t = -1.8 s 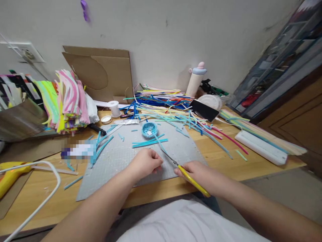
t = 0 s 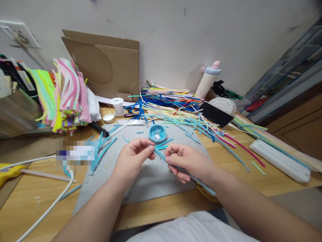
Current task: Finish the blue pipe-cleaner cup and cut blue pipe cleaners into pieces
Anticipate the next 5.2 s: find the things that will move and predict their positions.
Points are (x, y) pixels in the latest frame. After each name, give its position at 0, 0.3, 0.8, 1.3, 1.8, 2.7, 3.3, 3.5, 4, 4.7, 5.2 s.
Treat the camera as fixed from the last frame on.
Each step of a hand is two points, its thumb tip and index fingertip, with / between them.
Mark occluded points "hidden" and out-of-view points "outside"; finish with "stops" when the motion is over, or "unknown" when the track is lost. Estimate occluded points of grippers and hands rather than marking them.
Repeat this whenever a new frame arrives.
bunch of cut blue pipe-cleaner pieces: (161, 155) (164, 145) (164, 147) (164, 150) (164, 157) (163, 153) (160, 156) (159, 156) (158, 156) (159, 157) (161, 157)
light blue pipe cleaner: (186, 173) (183, 141) (186, 147) (184, 142) (182, 153) (170, 147) (164, 142) (164, 140) (164, 142) stops
left hand: (155, 146)/(153, 145) (156, 147)/(153, 148) (163, 155)/(159, 156) (162, 162)/(163, 162) (163, 167)/(161, 171) (166, 159)/(168, 164) (163, 156)/(165, 163) (163, 156)/(164, 161) (162, 156)/(164, 161) (163, 157)/(165, 160) (164, 157)/(166, 162)
right hand: (166, 155)/(168, 156) (164, 149)/(162, 144) (164, 147)/(163, 146) (160, 156)/(161, 156) (160, 164)/(158, 167) (161, 162)/(159, 168) (159, 165)/(157, 169) (158, 167)/(157, 171) (159, 167)/(156, 170) (159, 166)/(158, 171) (161, 167)/(159, 171)

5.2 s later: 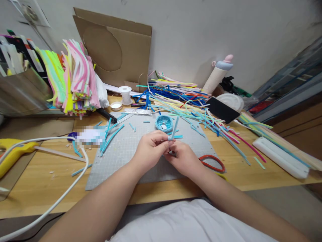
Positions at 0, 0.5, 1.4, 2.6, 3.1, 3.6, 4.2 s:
scissors with red and yellow handles: (211, 164) (211, 164) (211, 164) (211, 164) (203, 168) (193, 170) (192, 173)
bunch of cut blue pipe-cleaner pieces: (169, 143) (169, 143) (171, 144) (162, 152) (152, 166) (149, 171) (151, 180)
light blue pipe cleaner: (175, 130) (175, 130) (184, 136) (178, 131) (167, 133) (163, 135) (170, 145)
left hand: (174, 142)/(175, 146) (173, 141)/(176, 146) (176, 145)/(177, 144) (173, 140)/(172, 145) (167, 142)/(162, 150) (164, 146)/(159, 153) (169, 154)/(166, 159)
right hand: (167, 153)/(165, 157) (167, 153)/(164, 155) (166, 153)/(162, 155) (179, 154)/(175, 148) (211, 176)/(200, 167) (182, 174)/(188, 175) (178, 176)/(187, 185)

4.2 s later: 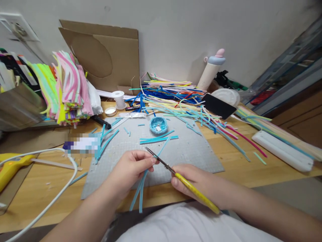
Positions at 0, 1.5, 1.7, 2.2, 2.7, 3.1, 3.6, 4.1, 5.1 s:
scissors with red and yellow handles: (180, 177) (184, 161) (190, 156) (199, 151) stops
bunch of cut blue pipe-cleaner pieces: (141, 187) (120, 177) (126, 171) (171, 151) (175, 148) (175, 148) (161, 144) (165, 150) (157, 147)
light blue pipe cleaner: (161, 149) (158, 159) (158, 159) (158, 159) (114, 128) hidden hidden hidden hidden
long light blue pipe cleaner: (229, 139) (229, 139) (229, 139) (229, 139) (229, 139) (229, 139) (204, 121) (223, 95) (199, 175)
left hand: (159, 159)/(157, 164) (136, 148)/(133, 155) (135, 143)/(133, 150) (161, 154)/(161, 147) (127, 130)/(123, 126) (174, 137)/(169, 147) (160, 134)/(156, 144) (164, 138)/(164, 145) (155, 131)/(155, 131)
right hand: (169, 181)/(180, 189) (176, 167)/(185, 167) (192, 161)/(190, 154) (172, 154)/(173, 164) (179, 152)/(179, 162) (182, 139)/(177, 146) (203, 116)/(203, 119) (223, 100)/(222, 90) (163, 153)/(168, 160)

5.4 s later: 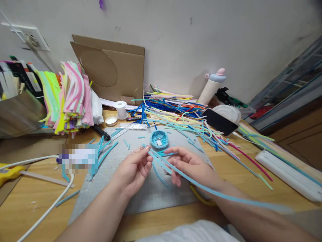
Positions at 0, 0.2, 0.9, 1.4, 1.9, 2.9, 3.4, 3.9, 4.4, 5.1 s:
bunch of cut blue pipe-cleaner pieces: (157, 169) (163, 173) (191, 148) (168, 158) (163, 162) (157, 167) stops
long light blue pipe cleaner: (216, 193) (222, 207) (257, 158) (219, 131) (226, 133) (194, 113) (201, 115) (204, 117) (245, 158) (181, 110)
left hand: (152, 150)/(150, 150) (160, 157)/(158, 158) (147, 176)/(148, 179) (164, 171)/(167, 173) (158, 171)/(158, 176) (163, 161)/(168, 163) (164, 162)/(166, 163) (164, 162)/(166, 161) (166, 164)/(170, 164) (164, 158)/(165, 159)
right hand: (170, 163)/(164, 158) (165, 173)/(158, 158) (182, 150)/(183, 149) (163, 168)/(158, 166) (160, 168)/(152, 166) (159, 168)/(154, 173) (159, 170)/(155, 172) (159, 169)/(156, 172) (159, 166)/(155, 169) (161, 168)/(158, 174)

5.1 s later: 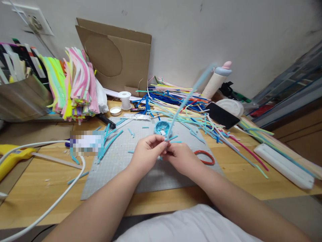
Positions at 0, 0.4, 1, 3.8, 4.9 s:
scissors with red and yellow handles: (203, 159) (203, 159) (203, 159) (192, 171) (188, 171)
bunch of cut blue pipe-cleaner pieces: (162, 152) (161, 153) (162, 155) (145, 182) (162, 144)
long light blue pipe cleaner: (187, 99) (184, 98) (202, 102) (178, 136) (178, 136)
left hand: (169, 143)/(170, 144) (168, 143)/(170, 146) (168, 143)/(170, 145) (170, 162)/(169, 168) (168, 143)/(163, 143)
right hand: (165, 154)/(162, 159) (165, 155)/(162, 158) (174, 153)/(171, 151) (189, 171)/(192, 182) (161, 154)/(156, 157)

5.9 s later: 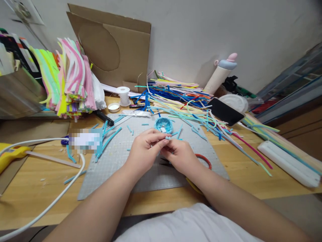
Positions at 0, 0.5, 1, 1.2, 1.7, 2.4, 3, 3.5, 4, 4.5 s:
bunch of cut blue pipe-cleaner pieces: (166, 140) (171, 142) (164, 145) (158, 148) (163, 158) (164, 154) (167, 146) (165, 141) (168, 139) (173, 144)
long light blue pipe cleaner: (180, 134) (180, 134) (180, 134) (177, 141) (187, 127) (192, 137) (174, 131) (169, 125) (175, 129) (185, 130)
left hand: (167, 140)/(172, 139) (156, 131)/(159, 131) (166, 137)/(166, 139) (161, 129)/(161, 132) (168, 137)/(167, 140) (174, 144)/(171, 146) (172, 145)/(170, 147) (167, 140)/(167, 135) (164, 135)/(162, 130) (163, 137)/(162, 137)
right hand: (162, 148)/(159, 151) (168, 138)/(167, 138) (167, 149)/(163, 153) (175, 156)/(169, 158) (185, 154)/(177, 157) (202, 130)/(201, 129) (175, 128)/(173, 127) (173, 135)/(170, 130) (166, 142)/(166, 147) (173, 143)/(170, 143)

